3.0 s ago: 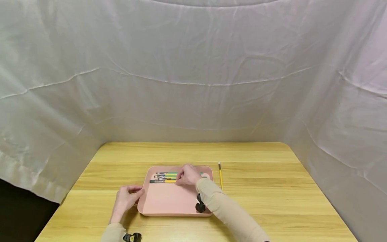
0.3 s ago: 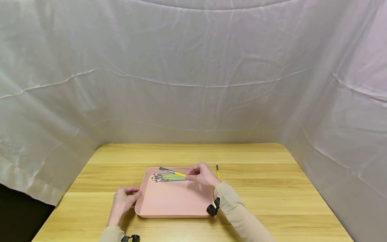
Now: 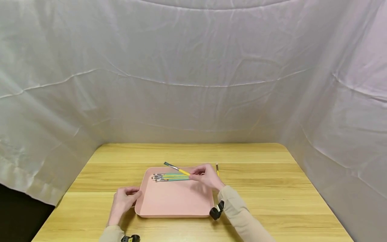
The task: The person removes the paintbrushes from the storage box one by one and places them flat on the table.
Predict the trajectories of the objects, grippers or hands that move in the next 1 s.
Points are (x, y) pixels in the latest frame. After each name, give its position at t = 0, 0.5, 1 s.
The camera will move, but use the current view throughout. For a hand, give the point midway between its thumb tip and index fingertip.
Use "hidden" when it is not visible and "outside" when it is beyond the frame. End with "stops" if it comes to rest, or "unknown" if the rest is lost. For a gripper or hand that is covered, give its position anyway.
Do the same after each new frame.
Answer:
yellow paintbrush with dark bristles: (187, 174) (199, 171) (211, 170)
right hand: (190, 176) (201, 174) (212, 170)

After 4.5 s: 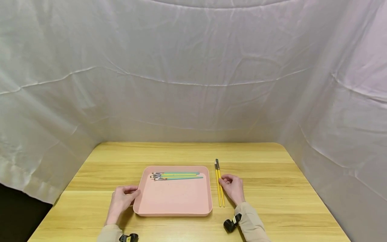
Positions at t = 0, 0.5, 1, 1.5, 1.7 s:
right hand: (221, 179) (221, 179) (218, 176) (204, 173) (198, 173)

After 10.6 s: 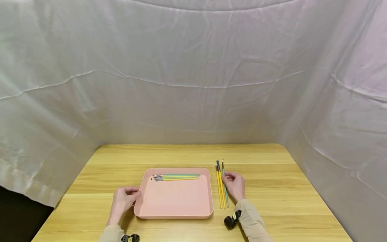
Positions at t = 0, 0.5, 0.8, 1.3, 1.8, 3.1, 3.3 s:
teal paintbrush: (226, 184) (225, 184) (225, 185) (225, 185) (224, 186) (226, 198) (226, 198)
right hand: (224, 175) (223, 176) (223, 176) (224, 176) (223, 176) (210, 172) (205, 171)

